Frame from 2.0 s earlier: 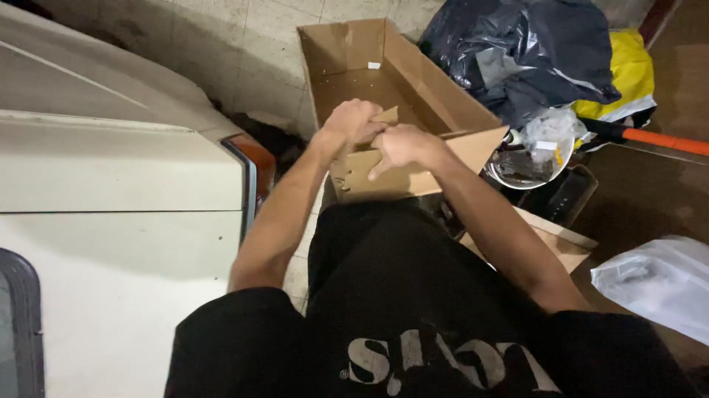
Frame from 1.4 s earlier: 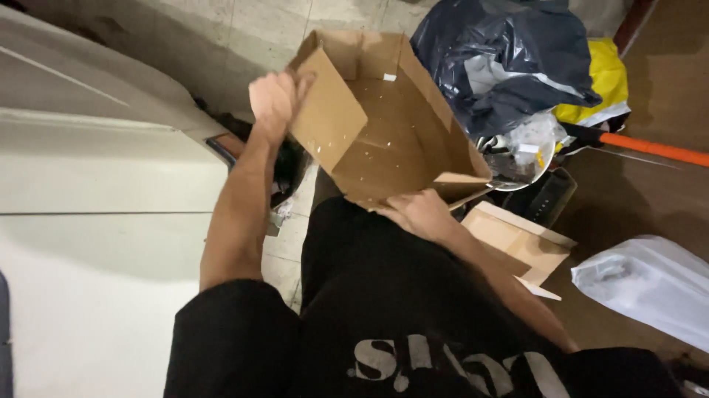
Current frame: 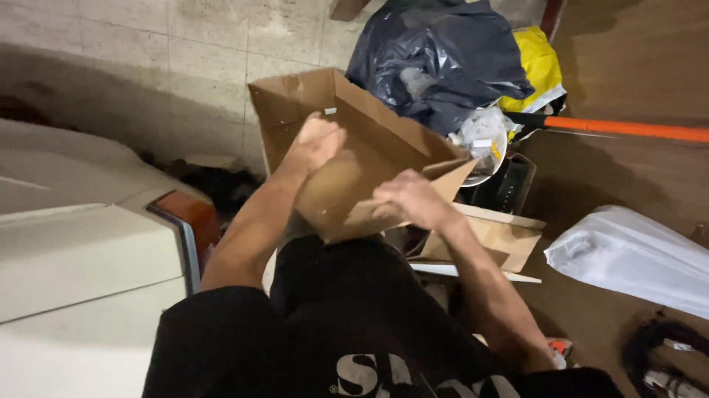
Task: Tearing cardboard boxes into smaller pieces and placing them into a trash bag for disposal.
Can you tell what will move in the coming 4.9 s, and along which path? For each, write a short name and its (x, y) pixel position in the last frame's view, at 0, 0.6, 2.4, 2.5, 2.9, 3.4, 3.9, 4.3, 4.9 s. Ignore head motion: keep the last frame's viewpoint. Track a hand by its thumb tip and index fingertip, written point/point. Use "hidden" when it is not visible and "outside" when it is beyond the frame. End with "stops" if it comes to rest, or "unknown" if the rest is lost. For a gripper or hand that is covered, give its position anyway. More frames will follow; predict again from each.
large brown cardboard box: (352, 155) (369, 148) (188, 106) (201, 144) (266, 138) (258, 139) (257, 130) (266, 108) (247, 93)
left hand: (347, 141)/(338, 152) (320, 92)/(310, 125) (247, 109)/(244, 95) (236, 69)/(222, 56) (280, 111)/(258, 133) (284, 176)/(270, 168) (214, 130)/(214, 138) (262, 163)/(262, 167) (249, 39)/(218, 45)
right hand: (373, 213)/(373, 205) (412, 112)/(427, 125) (246, 141)/(247, 135) (232, 143)/(218, 117) (287, 156)/(281, 117) (282, 153)/(268, 137) (231, 132)/(217, 121) (195, 122)/(190, 115) (295, 110)/(284, 90)

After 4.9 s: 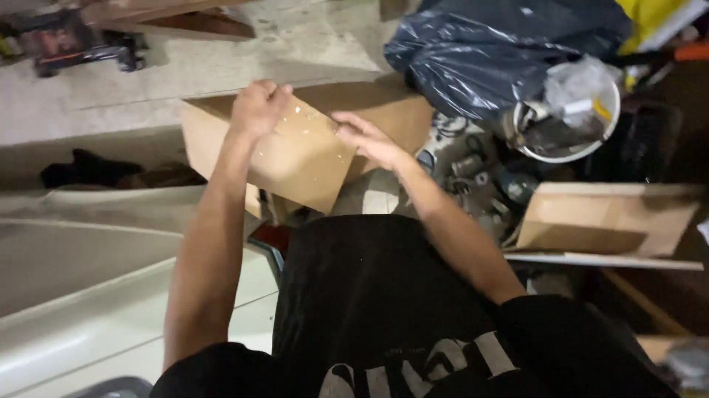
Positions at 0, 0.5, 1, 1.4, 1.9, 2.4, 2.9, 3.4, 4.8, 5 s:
large brown cardboard box: (305, 127) (261, 85) (268, 68) (268, 68) (268, 68) (268, 68) (268, 68) (270, 86) (295, 100) (293, 96)
black trash bag: (504, 53) (504, 53) (504, 53) (504, 53) (497, 50) (488, 58) (470, 42) stops
small rectangular cardboard flap: (297, 155) (450, 165) (439, 116) (512, 125) (503, 45) hidden hidden hidden hidden hidden
left hand: (290, 88)/(269, 100) (245, 98)/(222, 100) (363, 126)/(354, 122) (480, 46)/(483, 20) outside (446, 21)/(443, 16) (332, 92)/(329, 105) (319, 94)/(322, 104) (326, 106)/(335, 120) (321, 105)/(331, 123)
right hand: (339, 135)/(330, 118) (471, 173)/(473, 175) (466, 128)/(467, 127) (532, 142)/(536, 140) (533, 54)/(534, 51) (460, 115)/(459, 98) (435, 154)/(433, 141) (340, 105)/(358, 80) (329, 130)/(332, 109) (323, 124)/(328, 114)

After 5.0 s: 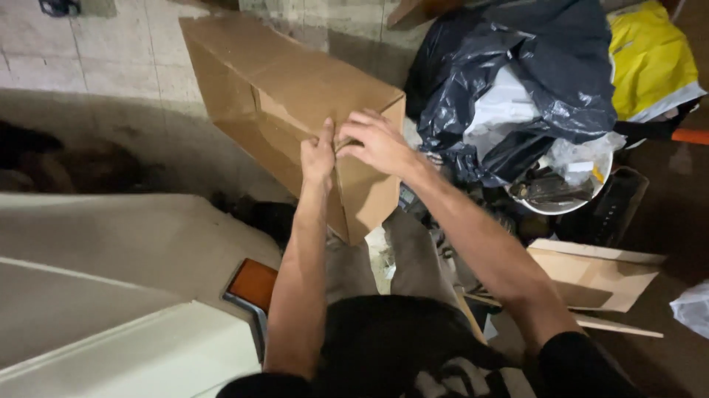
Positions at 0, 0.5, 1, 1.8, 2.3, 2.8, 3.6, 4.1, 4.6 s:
large brown cardboard box: (294, 111) (310, 143) (322, 168) (286, 178) (287, 168) (303, 162) (340, 138) (356, 125) (362, 137)
left hand: (328, 128)/(334, 149) (341, 131)/(337, 148) (314, 149)/(312, 165) (299, 138)/(303, 156) (329, 135)/(336, 149) (322, 132)/(325, 149) (288, 97)/(277, 109) (394, 144)/(370, 139) (425, 126)/(424, 114)
right hand: (336, 158)/(343, 146) (351, 164)/(362, 158) (332, 192)/(343, 185) (344, 205)/(357, 197) (364, 182)/(386, 152) (374, 190)/(386, 205) (421, 205)/(426, 212) (422, 165)/(428, 193) (459, 189)/(459, 142)

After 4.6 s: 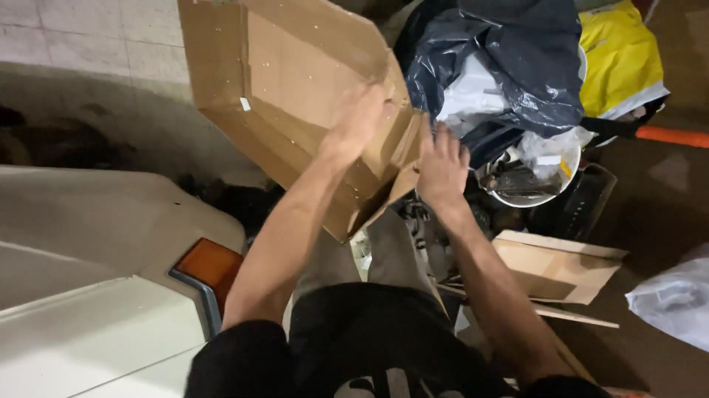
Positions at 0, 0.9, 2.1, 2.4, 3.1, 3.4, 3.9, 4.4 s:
large brown cardboard box: (305, 105) (335, 108) (327, 146) (300, 135) (359, 140) (370, 140) (400, 132) (398, 131)
small torn cardboard piece: hidden hidden hidden (460, 165) (506, 162) (480, 122) (448, 114) (471, 106)
left hand: (388, 106)/(388, 94) (413, 85)/(417, 44) (419, 152)/(410, 149) (415, 183)/(408, 175) (436, 191)/(408, 181) (445, 196)/(419, 185) (447, 167)/(418, 158) (453, 124)/(430, 117)
right hand: (424, 173)/(426, 126) (481, 149)/(479, 139) (417, 127)/(423, 120) (409, 127)/(424, 143) (578, 131)/(556, 146) (548, 104)/(541, 110) (469, 119)/(465, 111) (496, 112)/(499, 96)

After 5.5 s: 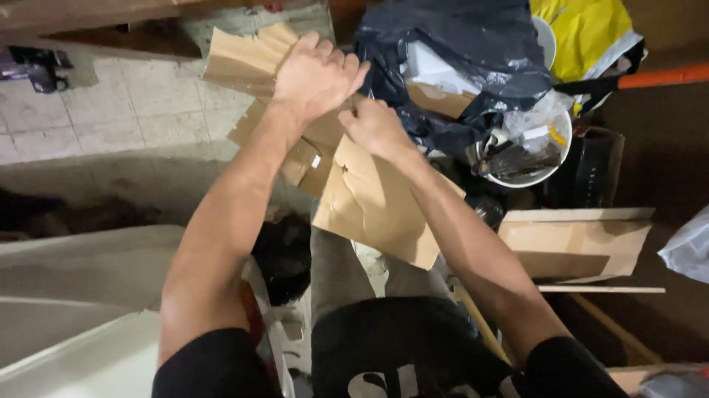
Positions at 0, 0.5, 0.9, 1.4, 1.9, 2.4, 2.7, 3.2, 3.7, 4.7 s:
large brown cardboard box: (332, 160) (317, 163) (294, 170) (299, 120) (321, 154) (328, 188) (320, 199) (292, 215) (303, 206) (313, 172)
creased cardboard piece: hidden hidden hidden hidden hidden hidden (406, 279) (502, 232) (440, 79) (415, 94)
left hand: (365, 65)/(336, 77) (285, 67)/(285, 69) (227, 47)/(232, 86) (321, 98)/(335, 134) (414, 227)/(406, 225) (404, 201)/(394, 203) (411, 194)/(399, 205) (350, 231)/(346, 225) (376, 255)/(370, 223) (355, 188)/(350, 189)
right hand: (345, 111)/(349, 123) (326, 154)/(332, 167) (389, 197)/(376, 182) (387, 160)/(386, 128) (372, 182)/(377, 183) (384, 228)/(386, 227) (385, 250)/(385, 253) (531, 210)/(534, 209) (469, 79)/(471, 72) (381, 191)/(381, 188)

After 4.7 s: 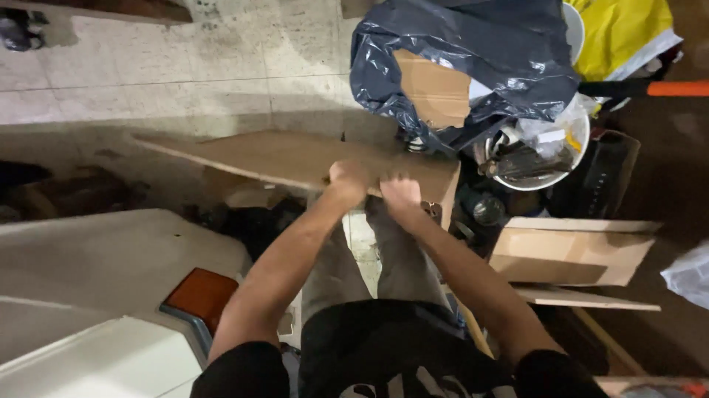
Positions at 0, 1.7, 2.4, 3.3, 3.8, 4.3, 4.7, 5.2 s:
large brown cardboard box: (316, 164) (343, 179) (339, 220) (371, 255) (364, 256) (377, 227) (388, 226) (395, 235)
left hand: (359, 184)/(354, 183) (254, 65)/(256, 91) (383, 275)/(372, 270) (383, 218)/(391, 206) (398, 204)/(395, 196) (376, 181)/(380, 178) (368, 195)/(372, 195) (375, 196)/(380, 198)
right hand: (387, 190)/(387, 186) (478, 265)/(474, 258) (336, 216)/(341, 211) (389, 212)/(383, 205) (380, 237)/(380, 234) (393, 193)/(410, 184) (391, 221)/(415, 222) (420, 239)/(410, 232)

